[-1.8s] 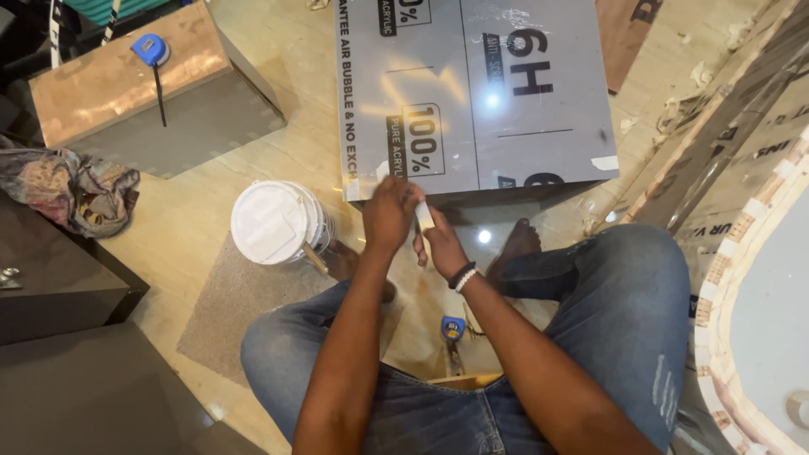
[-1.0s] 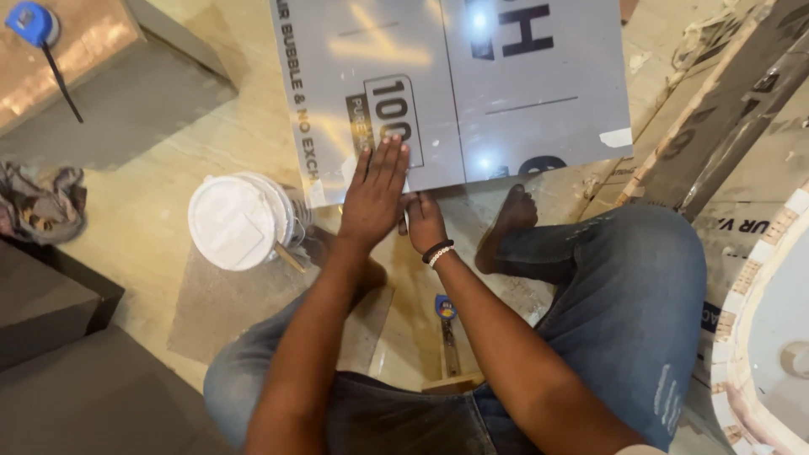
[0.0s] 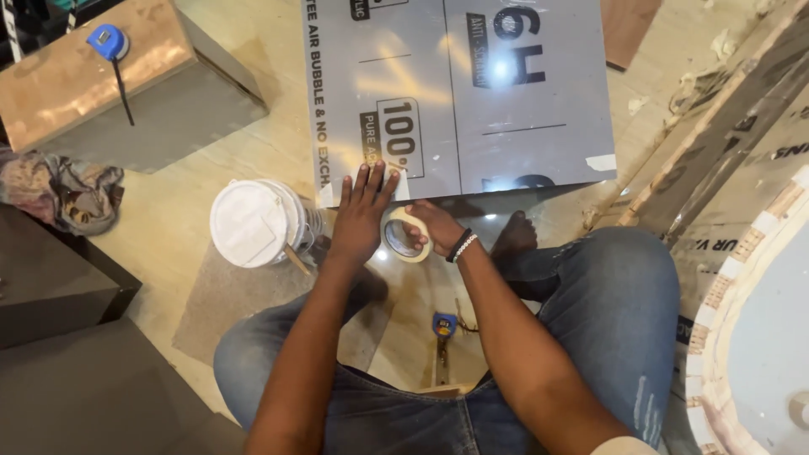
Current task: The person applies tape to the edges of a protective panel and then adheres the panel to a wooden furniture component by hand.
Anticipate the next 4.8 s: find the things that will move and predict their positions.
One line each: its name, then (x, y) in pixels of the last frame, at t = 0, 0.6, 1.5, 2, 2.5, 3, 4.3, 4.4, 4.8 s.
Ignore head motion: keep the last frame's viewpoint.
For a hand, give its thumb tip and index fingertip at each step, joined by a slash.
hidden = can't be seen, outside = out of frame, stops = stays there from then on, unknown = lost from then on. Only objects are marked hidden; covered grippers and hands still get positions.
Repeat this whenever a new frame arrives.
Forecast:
roll of cream masking tape: (407, 235) (450, 242) (417, 246) (436, 254) (437, 257) (447, 244) (487, 262) (488, 254) (476, 246)
left hand: (373, 210)/(395, 172) (456, 236)/(445, 224) (447, 196)/(429, 192) (447, 216)/(443, 183) (431, 204)/(443, 177) (413, 233)/(431, 184) (489, 198)/(483, 191) (496, 188)/(491, 181) (494, 182)/(483, 167)
right hand: (408, 209)/(405, 211) (440, 247)/(441, 206) (428, 229)/(422, 236) (445, 220)/(432, 224) (437, 228)/(426, 226) (446, 219)/(448, 217) (484, 234)/(477, 235) (486, 223)/(481, 228) (479, 215)/(470, 219)

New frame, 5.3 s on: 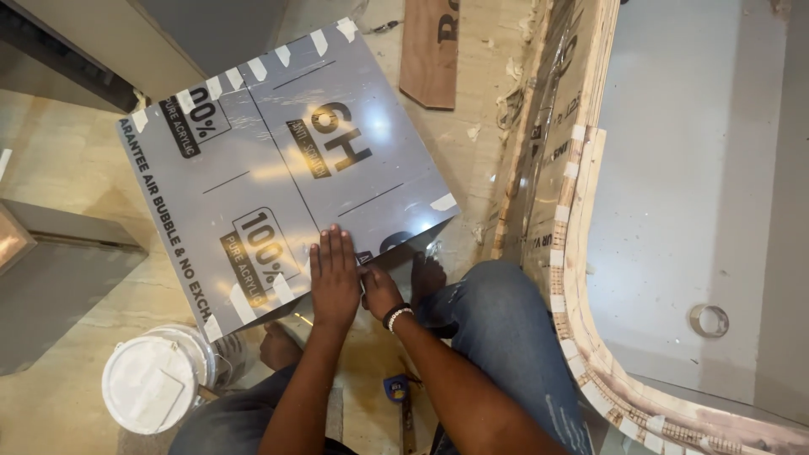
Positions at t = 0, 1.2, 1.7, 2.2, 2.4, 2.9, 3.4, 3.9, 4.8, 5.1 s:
roll of cream masking tape: (363, 288) (367, 293) (373, 291) (397, 269) (403, 276) (391, 283) (385, 290) (397, 274) (401, 272) (390, 282)
left hand: (357, 266)/(342, 233) (345, 274)/(315, 237) (351, 275)/(321, 240) (406, 280)/(385, 258) (413, 284)/(394, 266) (384, 261)/(382, 264) (384, 281)/(375, 279) (405, 262)/(391, 255) (403, 260)/(393, 257) (389, 288)/(378, 272)
right hand: (365, 269)/(357, 279) (366, 266)/(364, 267) (381, 257)/(382, 263) (395, 288)/(390, 242) (396, 293)/(391, 248) (387, 293)/(380, 244) (382, 305)/(366, 260) (393, 294)/(381, 248) (394, 285)/(394, 244) (384, 300)/(386, 255)

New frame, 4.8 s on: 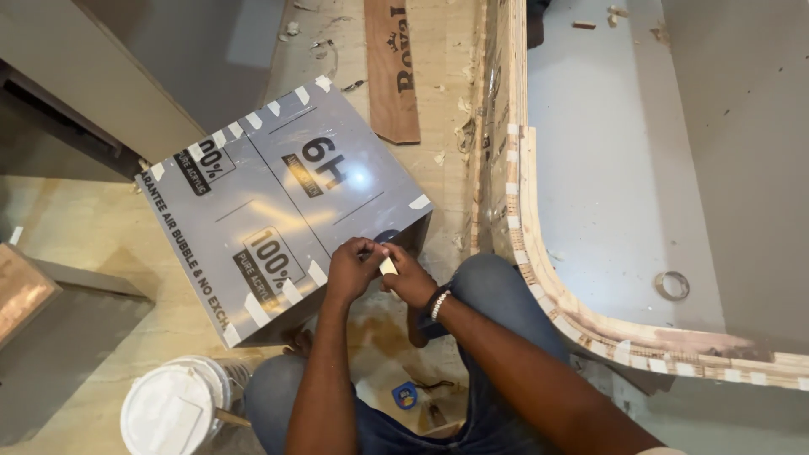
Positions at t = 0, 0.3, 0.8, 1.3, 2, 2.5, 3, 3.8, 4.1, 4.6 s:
roll of cream masking tape: (387, 267) (379, 275) (380, 273) (378, 270) (374, 275) (352, 276) (354, 282) (355, 276) stops
left hand: (386, 253)/(378, 253) (377, 277)/(366, 266) (374, 258)/(372, 261) (367, 254)/(363, 256) (367, 253)/(357, 248) (341, 261)/(340, 262) (351, 267)/(348, 269) (349, 257)/(346, 262) stops
right hand: (383, 279)/(379, 246) (375, 293)/(373, 256) (374, 290)/(377, 250) (376, 285)/(375, 258) (370, 286)/(364, 266) (351, 290)/(352, 270) (351, 295)/(353, 277) (354, 289)/(351, 271) (358, 288)/(356, 269) (359, 289)/(359, 270)

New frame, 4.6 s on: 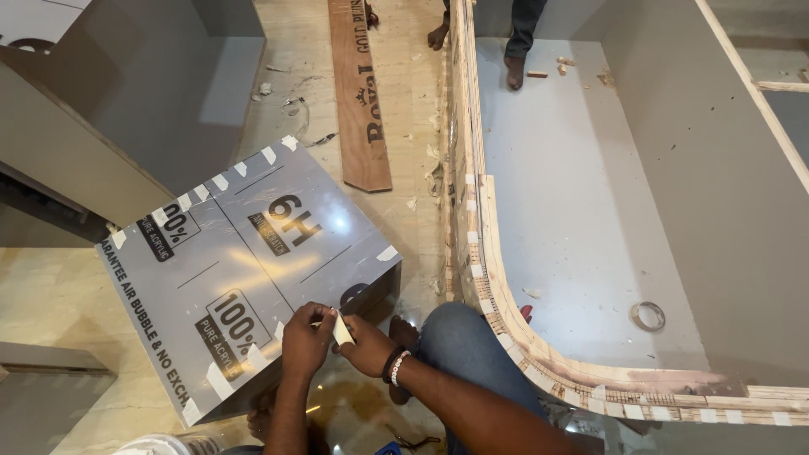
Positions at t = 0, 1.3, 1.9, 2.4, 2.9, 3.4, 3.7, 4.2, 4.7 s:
roll of cream masking tape: (341, 331) (353, 349) (349, 329) (350, 328) (357, 332) (360, 345) (361, 341) (348, 349) (378, 331)
left hand: (333, 312)/(328, 315) (323, 307)/(316, 310) (329, 291)/(320, 291) (337, 297)/(320, 287) (344, 311)/(326, 282) (353, 306)/(325, 279) (360, 324)/(336, 298) (190, 355)/(132, 395) (209, 333)/(163, 343)
right hand: (340, 347)/(340, 325) (342, 338)/(339, 343) (349, 320)/(342, 324) (347, 315)/(344, 324) (355, 311)/(348, 320) (360, 309)/(358, 316) (363, 308)/(367, 320) (352, 317)/(356, 324) (376, 296)/(378, 306)

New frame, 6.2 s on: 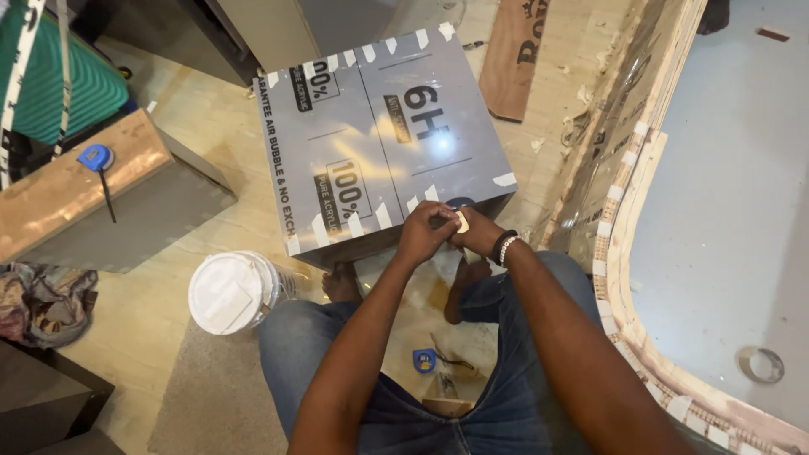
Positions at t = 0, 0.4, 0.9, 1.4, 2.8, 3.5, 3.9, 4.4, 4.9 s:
roll of cream masking tape: (459, 224) (462, 225) (464, 242) (453, 231) hidden (439, 231) (473, 229) (493, 199) (475, 232)
left hand: (458, 223)/(451, 217) (464, 214)/(456, 212) (451, 184)/(447, 185) (459, 185)/(452, 175) (444, 206)/(441, 191) (430, 232)/(444, 192) (450, 213)/(448, 188) (497, 204)/(488, 194) (476, 186)/(472, 184)
right hand: (453, 239)/(451, 226) (457, 234)/(449, 213) (463, 217)/(455, 223) (459, 216)/(451, 223) (442, 215)/(433, 208) (451, 207)/(443, 201) (472, 213)/(475, 212) (486, 219)/(500, 177) (479, 215)/(471, 222)

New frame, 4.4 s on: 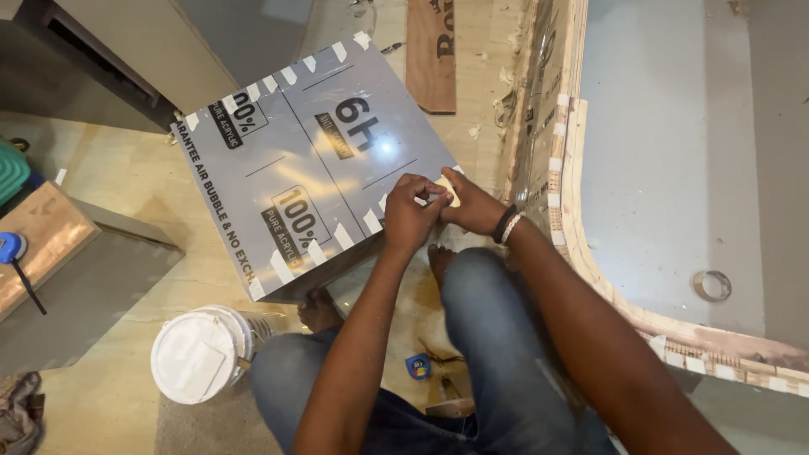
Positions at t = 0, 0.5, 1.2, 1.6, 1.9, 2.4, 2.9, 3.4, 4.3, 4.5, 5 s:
roll of cream masking tape: (446, 193) (436, 226) (427, 230) (427, 252) (428, 242) (434, 232) (457, 210) (448, 225) (452, 215) (443, 235) (455, 236)
left hand: (450, 198)/(440, 190) (427, 183)/(423, 181) (435, 202)/(433, 178) (430, 212)/(435, 184) (432, 204)/(433, 178) (439, 209)/(432, 175) (456, 209)/(448, 196) (443, 180)/(439, 182) (460, 188)/(449, 177) (454, 191)/(445, 181) (447, 218)/(440, 179)
right hand: (444, 214)/(448, 169) (437, 210)/(431, 217) (433, 209)/(424, 218) (433, 215)/(425, 223) (434, 213)/(427, 212) (443, 212)/(433, 199) (446, 221)/(459, 190) (450, 210)/(443, 201) (459, 199)/(447, 205) (454, 206)/(448, 210) (465, 214)/(461, 212)

